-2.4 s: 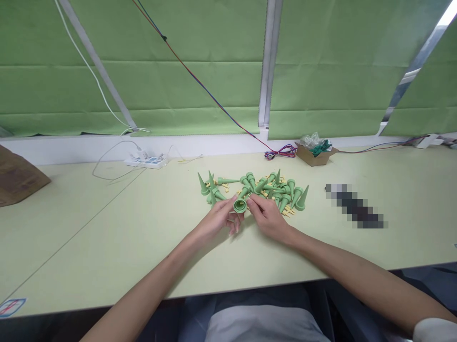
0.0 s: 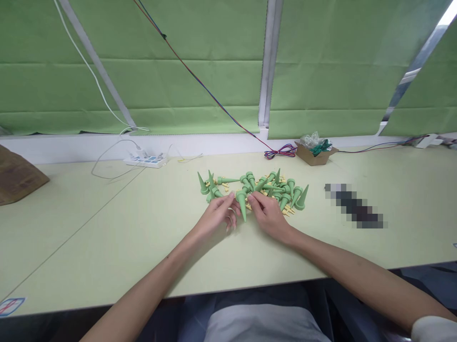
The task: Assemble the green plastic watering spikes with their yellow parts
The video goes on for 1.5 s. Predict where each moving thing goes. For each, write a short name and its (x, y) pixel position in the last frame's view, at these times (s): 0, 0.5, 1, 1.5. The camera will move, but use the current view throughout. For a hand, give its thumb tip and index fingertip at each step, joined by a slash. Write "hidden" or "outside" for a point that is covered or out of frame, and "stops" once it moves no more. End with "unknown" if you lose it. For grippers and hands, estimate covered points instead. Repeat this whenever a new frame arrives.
left hand: (237, 193)/(239, 210) (245, 204)/(239, 217) stops

